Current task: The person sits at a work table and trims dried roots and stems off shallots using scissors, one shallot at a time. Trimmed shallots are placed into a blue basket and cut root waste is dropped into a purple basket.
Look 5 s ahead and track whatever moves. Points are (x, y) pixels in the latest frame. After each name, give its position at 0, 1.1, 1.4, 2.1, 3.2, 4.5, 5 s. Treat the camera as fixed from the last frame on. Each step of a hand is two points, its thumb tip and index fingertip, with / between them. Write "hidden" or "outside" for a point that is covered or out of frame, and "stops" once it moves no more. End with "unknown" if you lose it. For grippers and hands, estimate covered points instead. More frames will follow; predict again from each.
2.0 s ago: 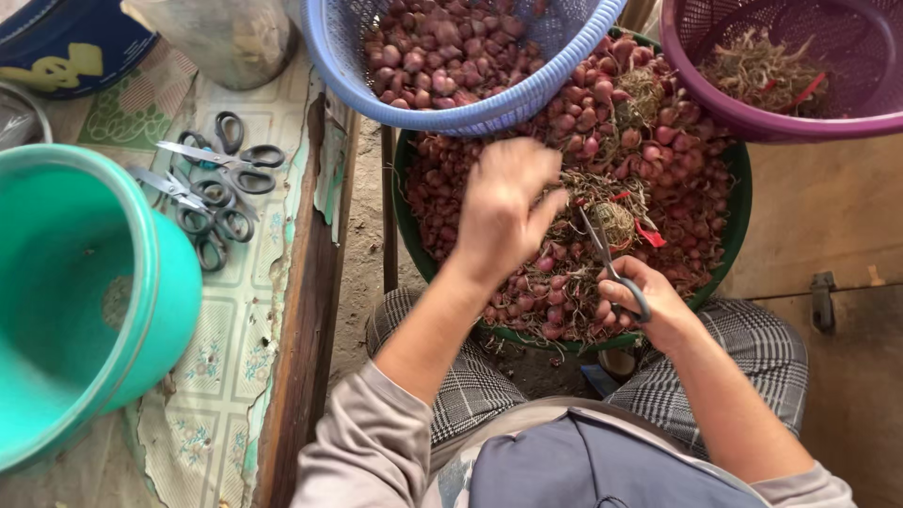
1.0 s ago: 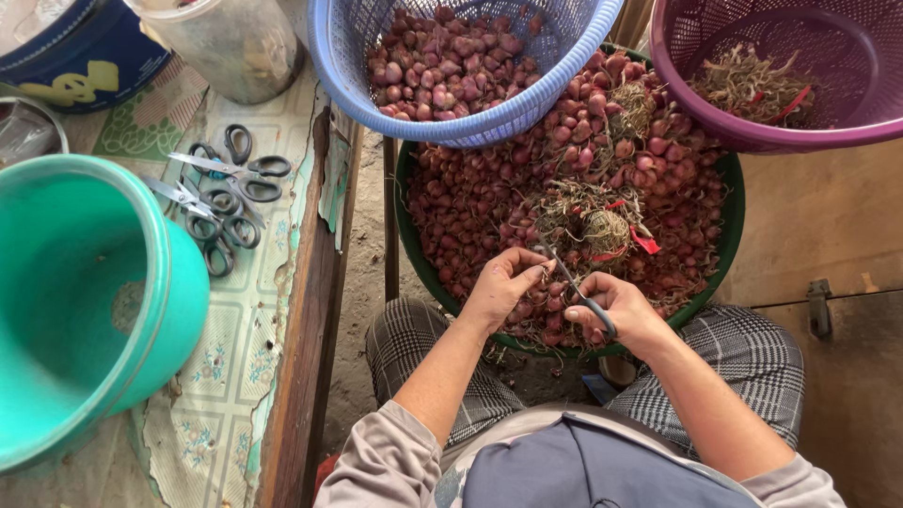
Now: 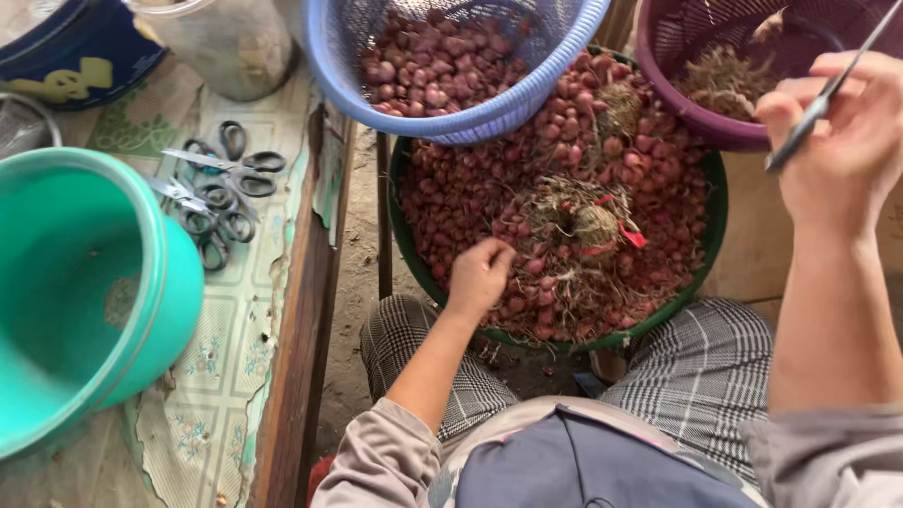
gray-handled scissors: (824, 99) (595, 287) (608, 326) (607, 297) (584, 301) (642, 203) (634, 235)
tied shallot bunch with dried stems: (573, 240) (573, 240) (573, 240) (573, 240) (573, 240) (577, 252) (575, 273)
left hand: (512, 253)/(509, 249) (533, 256)/(532, 262) (553, 286)/(541, 279) (568, 252)/(551, 248) (547, 273)/(545, 265) (546, 221)/(545, 190) (533, 238)/(528, 222)
right hand: (724, 147)/(719, 159) (590, 309)/(596, 299) (607, 344)/(614, 340) (598, 311)/(605, 304) (574, 327)/(595, 301) (611, 221)/(622, 195) (606, 245)/(620, 219)

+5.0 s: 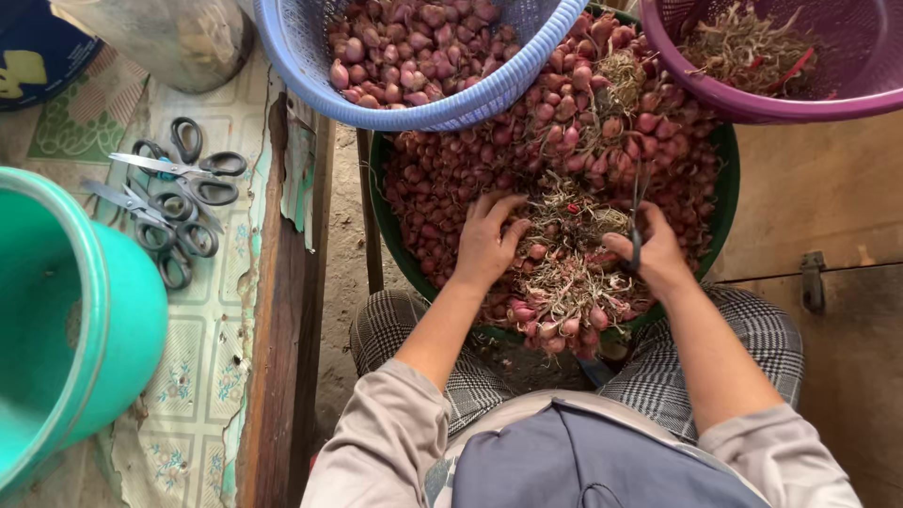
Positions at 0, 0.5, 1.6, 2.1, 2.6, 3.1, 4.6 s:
gray-handled scissors: (635, 222) (676, 228) (583, 287) (657, 256) (649, 263) (650, 264) (605, 305)
left hand: (527, 229)/(521, 211) (547, 237)/(541, 228) (549, 247)/(546, 244) (562, 197)/(560, 196) (563, 220)/(571, 209) (577, 242)/(569, 225) (549, 248)/(542, 240)
right hand: (605, 234)/(621, 203) (639, 245)/(660, 216) (573, 302)/(582, 299) (646, 271)/(646, 262) (636, 277)/(641, 267) (635, 277)/(642, 270) (600, 319)/(605, 316)

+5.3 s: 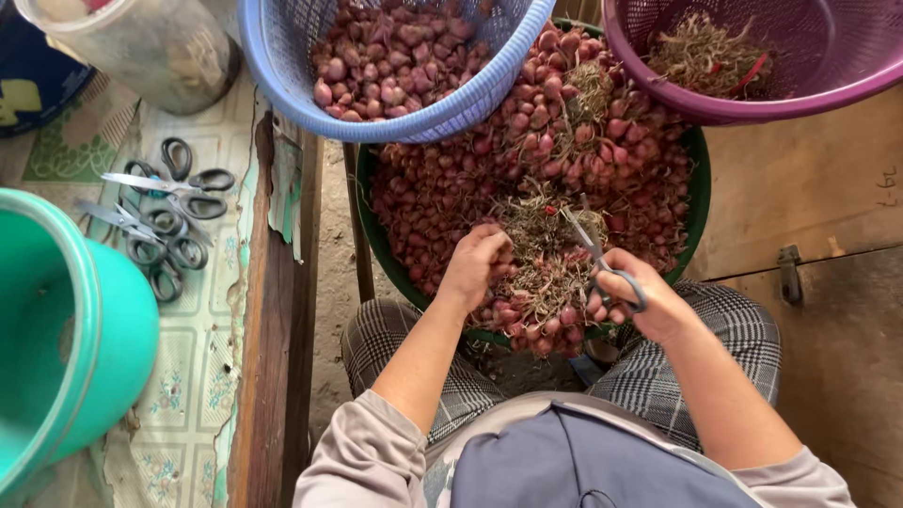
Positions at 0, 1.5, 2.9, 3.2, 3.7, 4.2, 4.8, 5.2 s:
gray-handled scissors: (601, 262) (558, 311) (631, 202) (637, 217) (583, 282) (551, 260) (578, 277) (566, 284)
tied shallot bunch with dried stems: (549, 272) (549, 272) (549, 204) (560, 218) stops
left hand: (505, 234)/(510, 238) (520, 267)/(516, 262) (539, 286)/(526, 247) (509, 249)/(512, 244) (523, 233)/(515, 226) (520, 233)/(516, 229) (509, 242)/(505, 240) (525, 255)/(510, 246)
right hand: (600, 272)/(599, 274) (539, 327)/(563, 308) (594, 222)/(612, 191) (612, 232)/(655, 210) (578, 303)/(588, 291) (545, 273)/(556, 272) (572, 294)/(577, 281) (555, 299)/(567, 286)

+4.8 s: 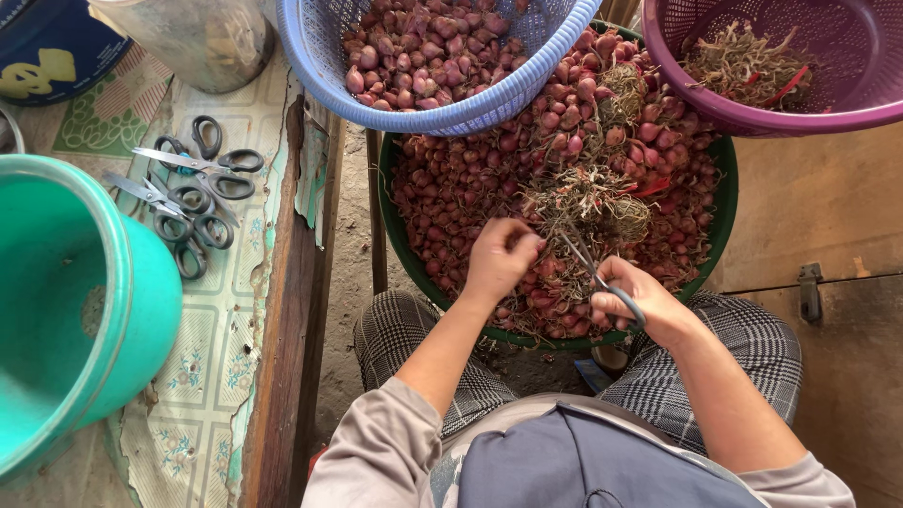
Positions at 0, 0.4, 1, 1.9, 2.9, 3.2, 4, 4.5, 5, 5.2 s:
gray-handled scissors: (600, 281) (586, 287) (594, 294) (590, 288) (581, 280) (571, 282) (604, 265) (635, 256) (592, 291) (578, 277)
small red shallot: hidden hidden hidden hidden (513, 224) (524, 239) hidden hidden hidden hidden
left hand: (531, 241)/(527, 239) (547, 255)/(533, 246) (542, 273)/(523, 259) (521, 243)/(513, 229) (512, 218)/(508, 213) (527, 243)/(524, 239) (515, 183)/(520, 171) (571, 245)/(559, 227) (541, 241)/(534, 239) (552, 249)/(540, 244)
right hand: (593, 298)/(597, 284) (575, 302)/(586, 289) (586, 314)/(594, 302) (578, 301)/(589, 295) (572, 293)/(580, 287) (560, 294)/(573, 289) (595, 281)/(603, 274) (611, 257)/(626, 254) (585, 308)/(591, 299) (562, 289)/(578, 279)

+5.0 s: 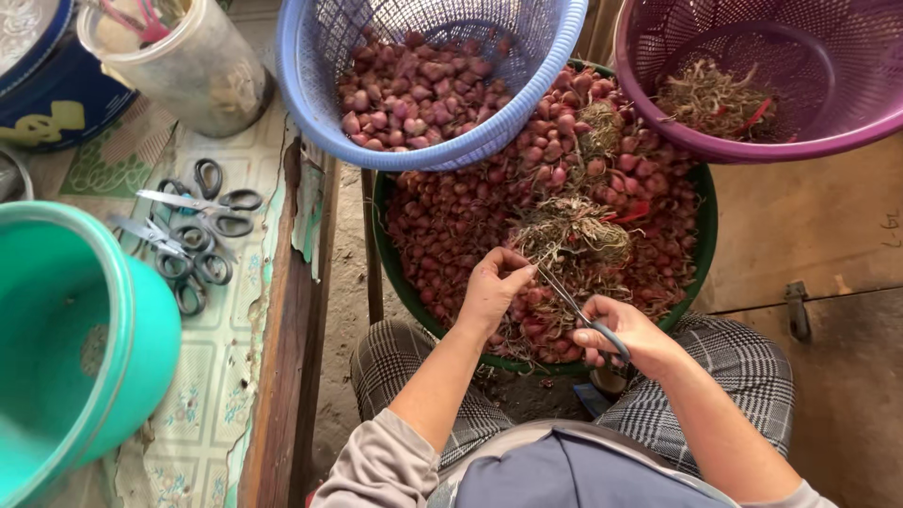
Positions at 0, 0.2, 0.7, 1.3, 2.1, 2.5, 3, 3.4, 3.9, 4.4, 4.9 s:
gray-handled scissors: (581, 316) (568, 302) (579, 302) (573, 310) (570, 300) (564, 308) (567, 294) (578, 319) (569, 304) (591, 300) (560, 310)
left hand: (529, 268)/(523, 267) (541, 275)/(529, 271) (513, 261)/(506, 242) (525, 265)/(513, 254) (487, 253)/(485, 255) (515, 269)/(504, 260) (493, 264)/(488, 270) (519, 278)/(506, 280) (533, 278)/(517, 284) (501, 229)/(499, 220) (512, 267)/(509, 265)
right hand: (575, 333)/(581, 323) (552, 315)/(568, 304) (570, 318)/(576, 310) (571, 327)/(578, 323) (563, 312)/(568, 306) (561, 322)/(568, 321) (556, 309)/(565, 302) (568, 332)/(578, 327) (559, 322)/(570, 311) (582, 319)/(590, 311) (550, 322)/(560, 315)

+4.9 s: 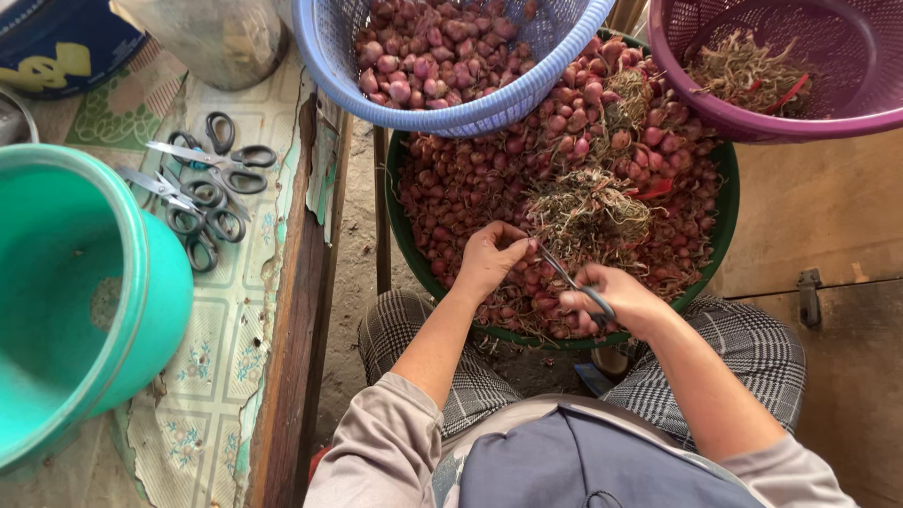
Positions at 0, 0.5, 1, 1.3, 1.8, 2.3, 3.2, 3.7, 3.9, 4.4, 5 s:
gray-handled scissors: (574, 285) (605, 275) (594, 295) (585, 283) (617, 300) (588, 297) (574, 294) (633, 275) (665, 208) (685, 199) (650, 226)
tied shallot bunch with dried stems: (587, 220) (587, 220) (587, 220) (587, 220) (587, 220) (587, 220) (587, 220) (587, 220) (587, 220) (586, 195) (598, 227)
left hand: (528, 240)/(524, 238) (542, 258)/(529, 257) (547, 255)/(543, 254) (535, 258)/(533, 255) (555, 265)/(550, 249) (553, 270)/(546, 274) (543, 280)/(533, 277) (518, 112)/(486, 63) (549, 175)/(539, 131) (575, 301)/(588, 270) (608, 348)/(607, 314)
right hand: (565, 297)/(573, 291) (598, 294)/(600, 286) (587, 308)/(591, 302) (577, 297)/(587, 289) (617, 322)/(617, 311) (580, 312)/(591, 300) (572, 316)/(582, 303) (612, 289)/(624, 268) (626, 228)/(676, 206) (644, 233)/(661, 191) (625, 219)/(655, 180)

